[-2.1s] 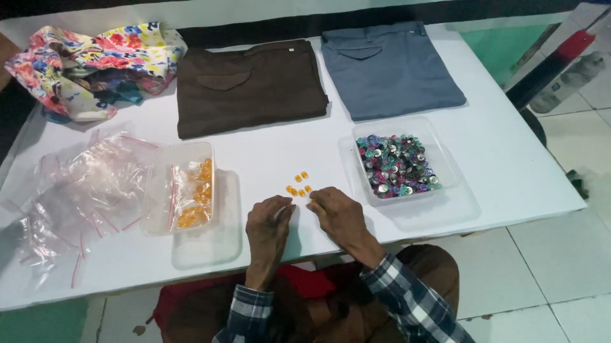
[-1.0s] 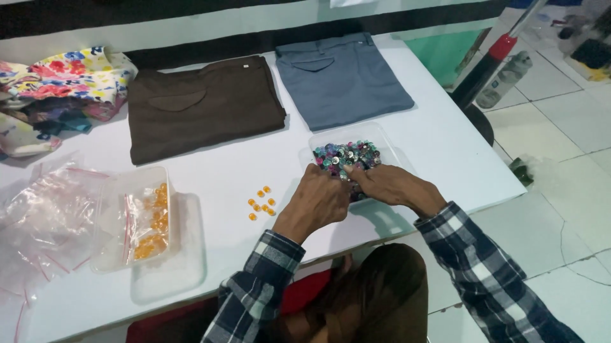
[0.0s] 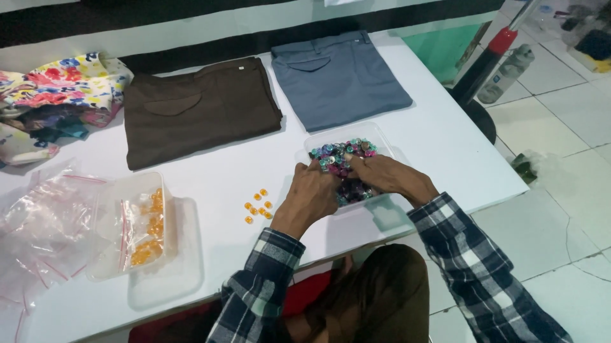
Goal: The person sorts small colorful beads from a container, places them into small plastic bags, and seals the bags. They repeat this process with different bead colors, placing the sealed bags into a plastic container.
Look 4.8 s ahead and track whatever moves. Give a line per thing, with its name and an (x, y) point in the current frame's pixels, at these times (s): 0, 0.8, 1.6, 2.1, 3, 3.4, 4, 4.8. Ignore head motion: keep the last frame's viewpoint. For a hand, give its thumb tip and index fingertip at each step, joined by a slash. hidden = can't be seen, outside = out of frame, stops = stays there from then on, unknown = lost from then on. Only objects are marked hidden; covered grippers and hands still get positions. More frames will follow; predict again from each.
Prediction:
left hand: (326, 193)/(334, 190) (329, 189)/(340, 184) (334, 188)/(345, 185) (330, 193)/(335, 194) (323, 184)/(335, 174) (318, 181)/(332, 172) (321, 174)/(328, 165) (317, 170)/(325, 161)
right hand: (344, 160)/(354, 188) (353, 146)/(360, 174) (369, 136)/(369, 165) (339, 162)/(347, 189) (341, 171)/(334, 168) (342, 166)/(340, 162) stops

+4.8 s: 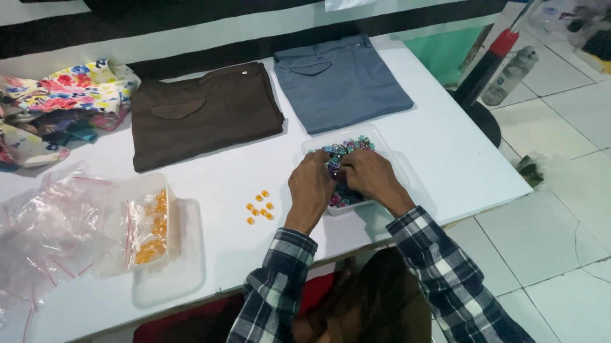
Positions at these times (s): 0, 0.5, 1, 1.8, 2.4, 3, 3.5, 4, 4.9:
left hand: (319, 170)/(327, 161) (323, 174)/(333, 161) (333, 168)/(339, 161) (322, 173)/(331, 149) (338, 174)/(340, 157) (335, 166)/(341, 161) (318, 161)/(319, 155) (316, 163)/(318, 155) (326, 169)/(325, 160)
right hand: (346, 169)/(342, 167) (348, 163)/(342, 155) (343, 162)/(333, 159) (345, 175)/(348, 174) (341, 168)/(339, 161) (352, 157)/(348, 163) (340, 176)/(341, 187) (351, 152)/(357, 159) (342, 165)/(336, 152)

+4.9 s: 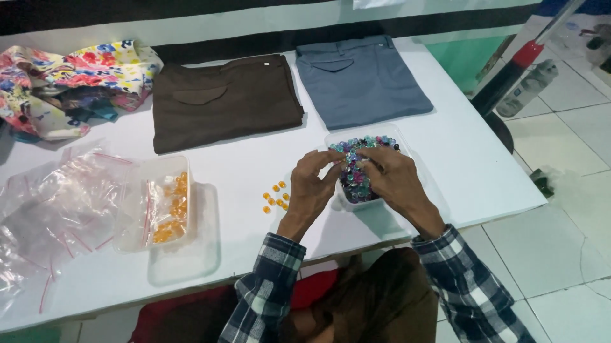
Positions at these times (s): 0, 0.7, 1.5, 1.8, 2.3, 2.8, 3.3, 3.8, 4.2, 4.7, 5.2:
small clear zip bag: hidden hidden hidden hidden hidden hidden hidden hidden (77, 235) (44, 254) (17, 265)
left hand: (346, 165)/(346, 156) (269, 217)/(269, 210) (270, 211)/(264, 190) (267, 210)/(264, 192) (267, 209)/(266, 193) (262, 221)/(255, 201) (107, 290)/(98, 286) (89, 252)/(88, 234) (83, 250)/(74, 237) (26, 257)/(17, 247) (3, 273)/outside
right hand: (362, 162)/(356, 150) (287, 219)/(292, 204) (276, 207)/(273, 188) (280, 206)/(273, 190) (278, 205)/(272, 189) (272, 212)/(268, 185) (155, 303)/(128, 305) (108, 265)/(89, 221) (101, 255)/(86, 237) (71, 251)/(59, 245) (57, 252)/(46, 248)

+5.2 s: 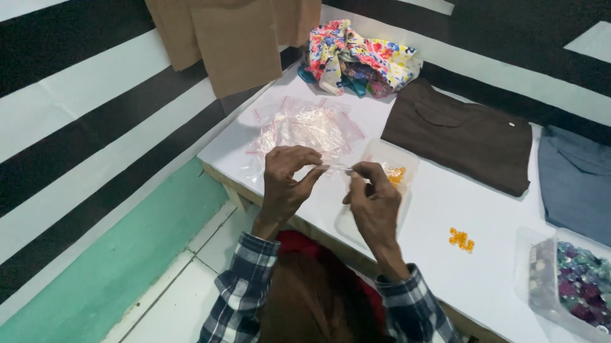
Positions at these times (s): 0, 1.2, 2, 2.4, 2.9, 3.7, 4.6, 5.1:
small clear zip bag: (336, 169) (498, 246) (494, 251) (491, 248) (495, 246) (499, 247) (472, 232) (469, 232)
left hand: (329, 168)/(322, 166) (495, 248)/(485, 245) (490, 255)/(491, 249) (486, 254)/(491, 250) (496, 257)/(496, 248) (507, 262)/(509, 253) (465, 237)/(469, 237) (459, 236)/(465, 233)
right hand: (356, 176)/(352, 169) (522, 247)/(544, 238) (510, 264)/(504, 254) (502, 259)/(505, 251) (507, 256)/(509, 252) (506, 258)/(500, 247) (496, 257)/(496, 240) (477, 256)/(478, 248)

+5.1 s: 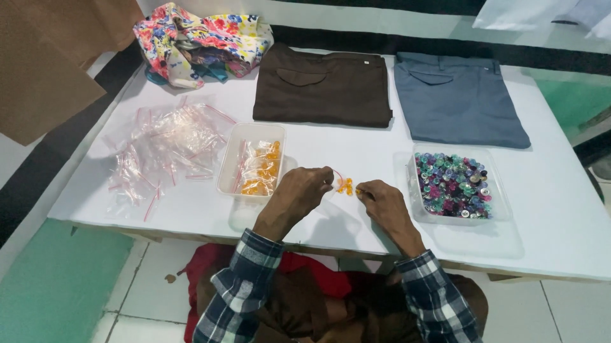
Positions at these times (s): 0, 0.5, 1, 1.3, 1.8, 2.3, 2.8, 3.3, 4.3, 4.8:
small clear zip bag: (334, 179) (340, 186) (331, 179) (331, 181) (335, 179) (343, 183) (344, 181) (346, 183) (330, 177) (334, 185)
small bunch of orange beads: (347, 187) (347, 187) (347, 187) (347, 187) (347, 187) (341, 193) (336, 191) (340, 193) (324, 193) (329, 199)
left hand: (327, 187)/(332, 182) (337, 187)/(336, 186) (325, 187)/(328, 181) (324, 187)/(326, 183) (328, 183)/(328, 182) (347, 180)/(342, 179) (346, 177)/(343, 177) (348, 185)/(346, 184) (324, 180)/(325, 179) (334, 181)/(336, 180)
right hand: (360, 194)/(359, 186) (351, 184)/(342, 177) (367, 174)/(362, 163) (352, 192)/(349, 183) (364, 180)/(363, 171) (351, 172)/(348, 161) (345, 191)/(349, 168) (343, 198)/(350, 174) (358, 172)/(357, 163) (347, 177)/(342, 163)

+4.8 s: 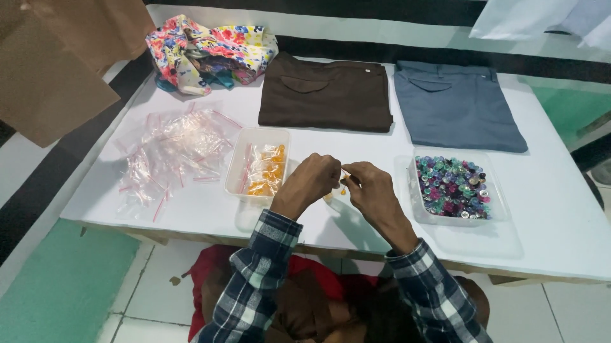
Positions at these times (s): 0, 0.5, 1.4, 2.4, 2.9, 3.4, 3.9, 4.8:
small clear zip bag: (335, 188) (320, 179) (325, 185) (332, 186) (339, 198) (336, 209) (276, 176) (257, 175)
small bunch of orange beads: (329, 197) (315, 189) (319, 193) (329, 196) (339, 208) (336, 216) (286, 176) (261, 184)
left hand: (334, 183)/(336, 182) (315, 180)/(316, 177) (323, 181)/(322, 181) (336, 187)/(334, 162) (345, 197)/(342, 179) (336, 200)/(340, 197) (257, 164)/(255, 162) (244, 171)/(244, 165)
right hand: (348, 179)/(343, 166) (342, 192)/(338, 187) (337, 175)/(334, 168) (353, 189)/(341, 171) (346, 188)/(342, 183) (342, 198)/(337, 197) (289, 176)/(295, 159) (256, 175)/(268, 170)

